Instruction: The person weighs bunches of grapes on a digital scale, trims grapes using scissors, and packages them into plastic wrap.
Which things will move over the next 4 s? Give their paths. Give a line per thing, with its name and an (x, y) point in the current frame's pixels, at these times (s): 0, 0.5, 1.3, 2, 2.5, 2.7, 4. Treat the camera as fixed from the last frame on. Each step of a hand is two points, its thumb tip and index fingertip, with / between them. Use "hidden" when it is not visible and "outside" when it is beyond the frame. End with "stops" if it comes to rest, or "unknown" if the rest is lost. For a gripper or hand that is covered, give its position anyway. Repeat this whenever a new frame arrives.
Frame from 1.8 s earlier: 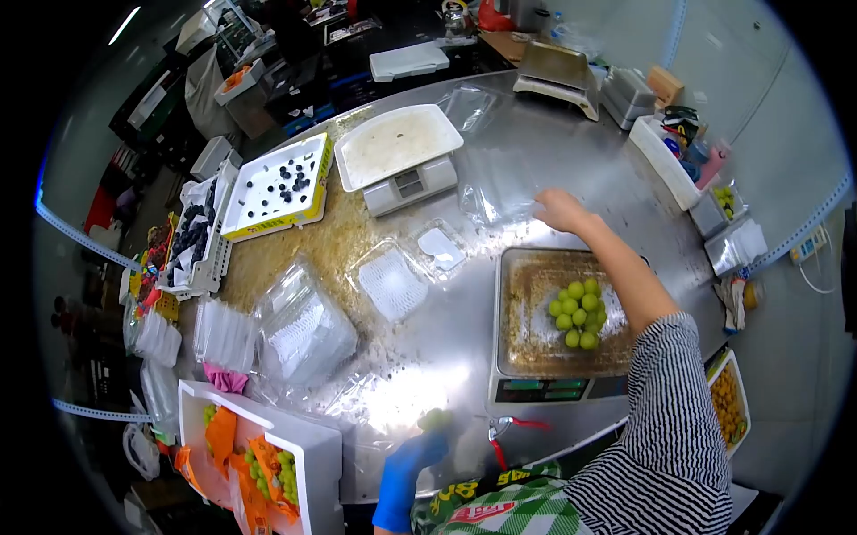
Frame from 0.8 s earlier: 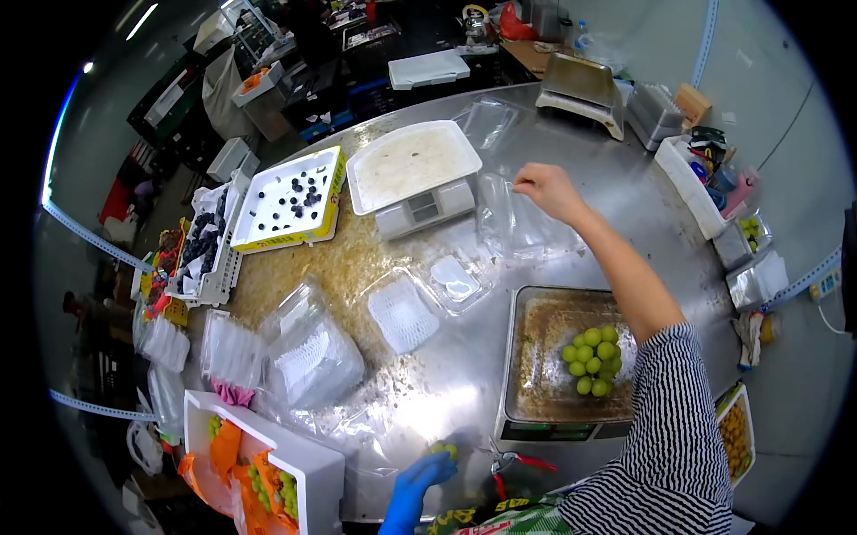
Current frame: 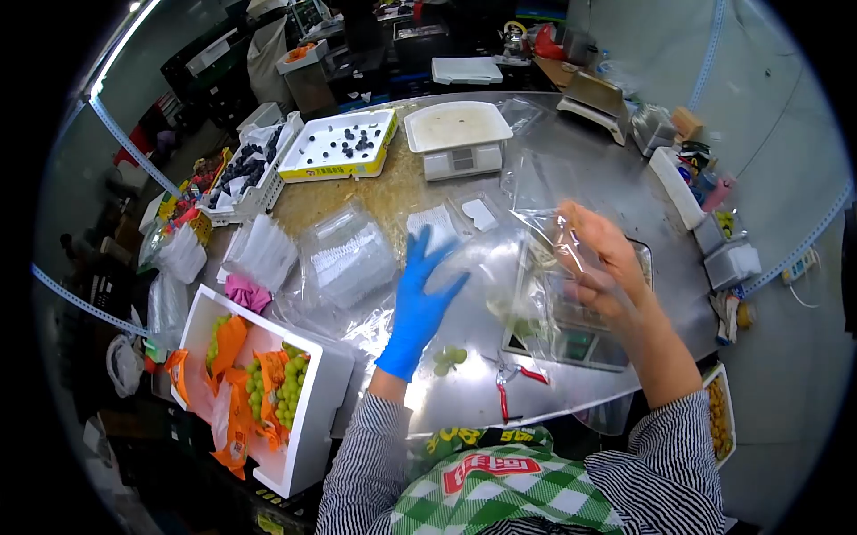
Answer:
clear plastic bag: (536, 281) (457, 389) (459, 421) (441, 486) (434, 496) (445, 464) (495, 464)
left hand: (462, 275)/(434, 236) (408, 345)/(410, 349) (400, 414)/(408, 411) (441, 474)/(442, 456) (412, 459)/(408, 452) (401, 443)/(404, 422) (482, 436)/(480, 443)
right hand: (573, 216)/(562, 225) (565, 389)/(535, 370) (533, 410)/(535, 415) (435, 472)/(443, 470) (459, 478)/(469, 478) (500, 474)/(489, 479) (492, 465)/(495, 424)

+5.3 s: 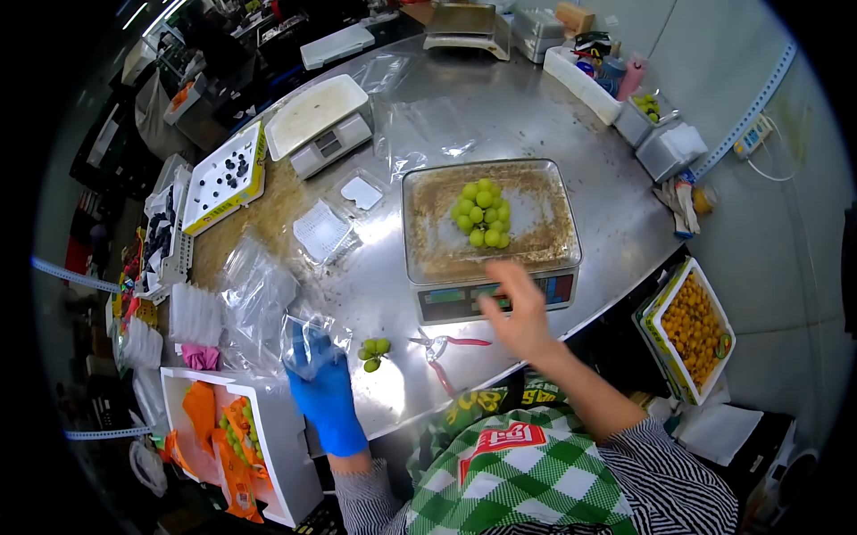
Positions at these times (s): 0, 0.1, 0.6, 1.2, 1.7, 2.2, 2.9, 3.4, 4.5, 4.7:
large bunch of green grapes: (482, 213) (482, 213) (476, 202) (508, 209) (535, 206) (552, 225) (545, 226) (553, 220) (512, 256) (496, 273)
clear plastic bag: (305, 341) (294, 280) (419, 189) (439, 119) (468, 137) (511, 140) (495, 167) (372, 198) (299, 439) (315, 509)
left hand: (283, 358)/(298, 326) (307, 317)/(321, 284) (422, 197)/(446, 198) (428, 125)/(437, 140) (478, 169)/(467, 155) (510, 201)/(501, 165) (503, 196)/(499, 182) (322, 210)/(340, 173) (347, 378)/(326, 375) (249, 450)/(253, 461)
right hand: (482, 303)/(488, 268) (505, 256)/(520, 221) (463, 221)/(494, 168) (528, 168)/(494, 171) (560, 160)/(504, 158) (586, 179)/(526, 172) (572, 181)/(522, 174) (575, 177)/(532, 171) (522, 215)/(469, 229) (505, 230)/(452, 249)

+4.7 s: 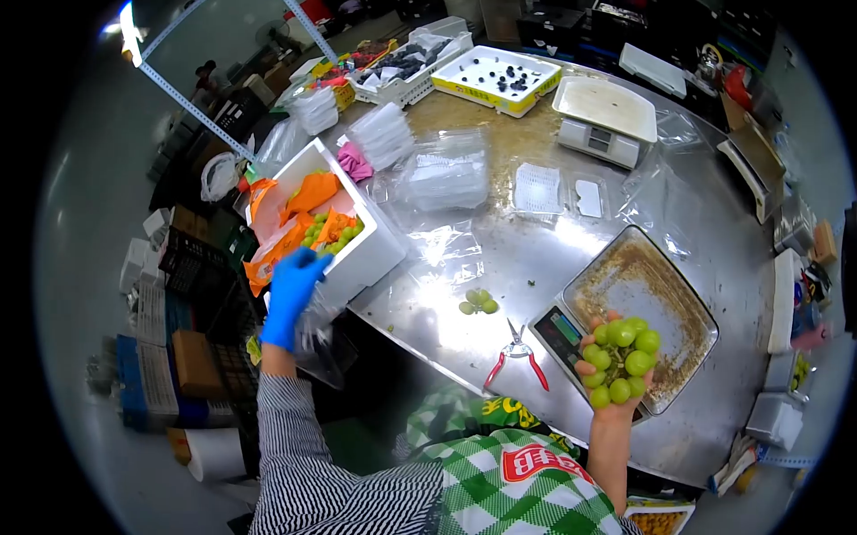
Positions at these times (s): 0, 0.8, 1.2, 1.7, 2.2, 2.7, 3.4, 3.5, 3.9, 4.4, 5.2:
large bunch of green grapes: (619, 360) (445, 358) (413, 362) (424, 378) (442, 378) (424, 355) (396, 340) (392, 337) (379, 329) (369, 315) (438, 315)
clear plastic bag: (316, 341) (383, 371) (380, 369) (376, 361) (399, 378) (409, 401) (376, 384) (370, 381) (356, 371) (348, 357) (401, 366)
red-handled scissors: (517, 352) (517, 352) (517, 352) (517, 352) (517, 352) (512, 349) (427, 323) (416, 320) (390, 309) (458, 277) (502, 362)
left hand: (328, 259)/(320, 266) (414, 317)/(447, 333) (414, 327)/(446, 346) (423, 343)/(449, 355) (441, 356)/(465, 360) (400, 334)/(425, 334) (378, 315)/(400, 316) (376, 312)/(397, 312) (364, 304)/(386, 306) (352, 296)/(371, 293) (417, 290)/(440, 296)
right hand: (658, 342)/(618, 313) (467, 333)/(425, 326) (437, 346)/(393, 342) (452, 365)/(409, 358) (473, 376)/(421, 370) (481, 373)/(519, 350) (420, 327)/(399, 293) (406, 317)/(391, 290) (375, 294)/(368, 277) (430, 282)/(433, 254) (425, 332)/(464, 298)

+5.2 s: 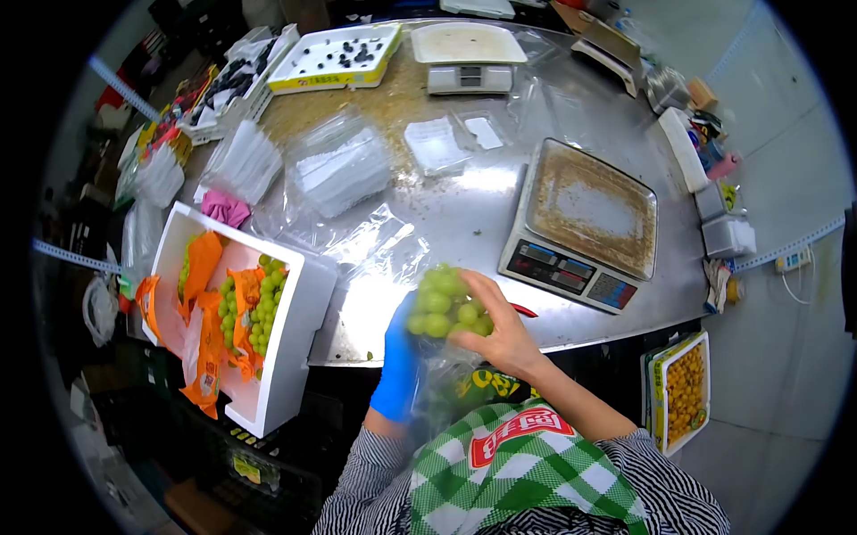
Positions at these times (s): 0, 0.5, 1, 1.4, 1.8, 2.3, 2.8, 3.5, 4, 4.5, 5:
large bunch of green grapes: (449, 306) (566, 283) (605, 283) (616, 286) (646, 287) (690, 304) (676, 291) (656, 271) (619, 288) (472, 334) (400, 347)
clear plastic bag: (442, 381) (477, 380) (560, 221) (660, 226) (666, 237) (667, 236) (674, 241) (647, 207) (537, 194) (433, 255) (365, 283)
left hand: (407, 296)/(428, 289) (488, 349)/(490, 285) (577, 164)/(562, 173) (656, 150)/(649, 182) (649, 223)/(644, 225) (666, 242)/(672, 233) (665, 228)/(659, 224) (628, 234)/(621, 231) (517, 209)/(525, 206) (444, 316)/(468, 297) (372, 336)/(392, 311)
right hand: (458, 330)/(468, 272) (608, 271)/(559, 260) (644, 245)/(586, 241) (662, 265)/(598, 246) (681, 282)/(639, 253) (717, 299)/(690, 269) (705, 292)/(678, 261) (691, 273)/(655, 243) (654, 267)/(605, 256) (533, 306)/(457, 340) (478, 346)/(497, 308)

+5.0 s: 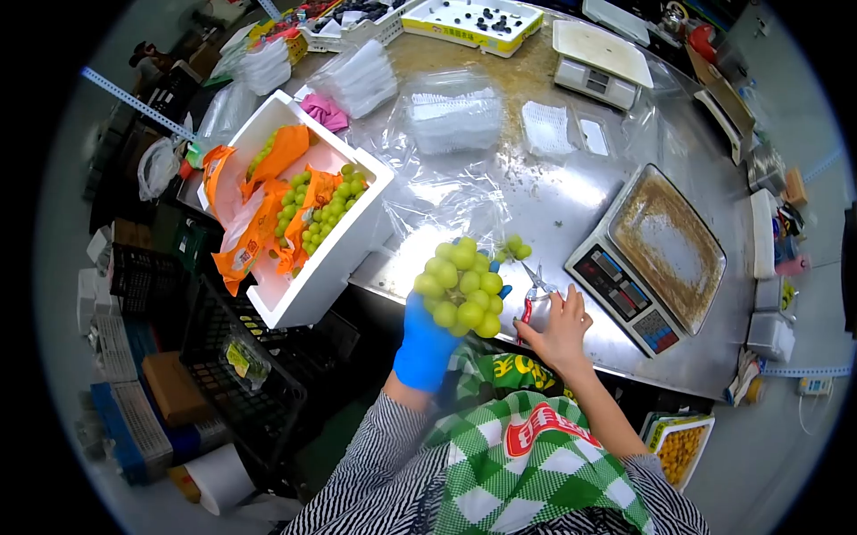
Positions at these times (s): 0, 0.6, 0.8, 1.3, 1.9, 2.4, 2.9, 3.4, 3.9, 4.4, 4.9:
large bunch of green grapes: (459, 288) (451, 276) (475, 281) (502, 288) (494, 266) (519, 249) (631, 272) (689, 291) (722, 295) stops
clear plastic bag: (453, 214) (437, 208) (466, 209) (480, 213) (471, 198) (501, 187) (553, 199) (629, 165) (747, 151) (733, 226) (739, 245)
red-handled scissors: (538, 292) (586, 300) (566, 292) (578, 296) (632, 280) (559, 306) stops
left hand: (438, 266)/(465, 251) (428, 245)/(465, 241) (451, 249)/(487, 246) (487, 259)/(511, 254) (477, 238)/(512, 231) (496, 222)/(522, 215) (574, 229)/(585, 219) (628, 188)/(627, 183) (718, 209)/(727, 205) (708, 237)/(715, 230) (721, 251)/(728, 243)
right hand: (522, 326)/(554, 298) (582, 325)/(601, 267) (596, 312)/(586, 258) (623, 293)/(595, 258) (628, 291)/(638, 251) (557, 318)/(583, 284) (635, 301)/(647, 249) (709, 300)/(691, 273) (738, 307)/(718, 277) stops

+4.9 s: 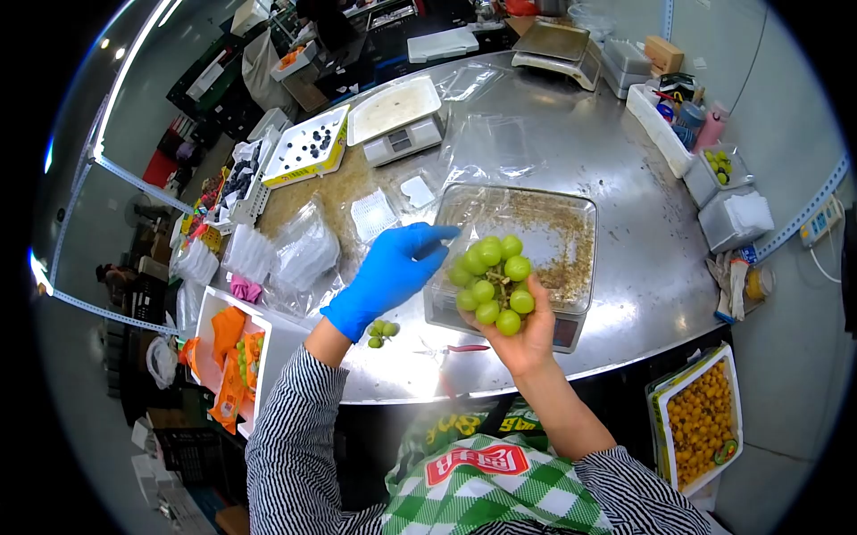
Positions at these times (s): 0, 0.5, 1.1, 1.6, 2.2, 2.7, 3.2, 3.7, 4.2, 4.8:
large bunch of green grapes: (493, 282) (480, 294) (472, 263) (451, 248) (512, 218) (510, 211) (479, 214) (482, 224) stops
clear plastic bag: (475, 221) (458, 218) (446, 199) (460, 229) (524, 254) (533, 239) (499, 245) (503, 249) stops
left hand: (443, 251)/(455, 233) (486, 254)/(486, 243) (460, 300)/(484, 270) (495, 357)/(508, 340) (506, 361)/(508, 351) (542, 324)/(541, 317) (527, 313)/(533, 314) (525, 322)/(533, 318) (435, 366)/(447, 361) (335, 382)/(343, 374)
right hand: (536, 274)/(499, 257) (500, 280)/(488, 253) (498, 270)/(492, 247) (481, 241)/(469, 215) (507, 221)/(521, 208) (509, 203)/(518, 192) (475, 247)/(455, 214) (517, 289)/(500, 262) (464, 387)/(459, 354) (431, 393)/(434, 348)

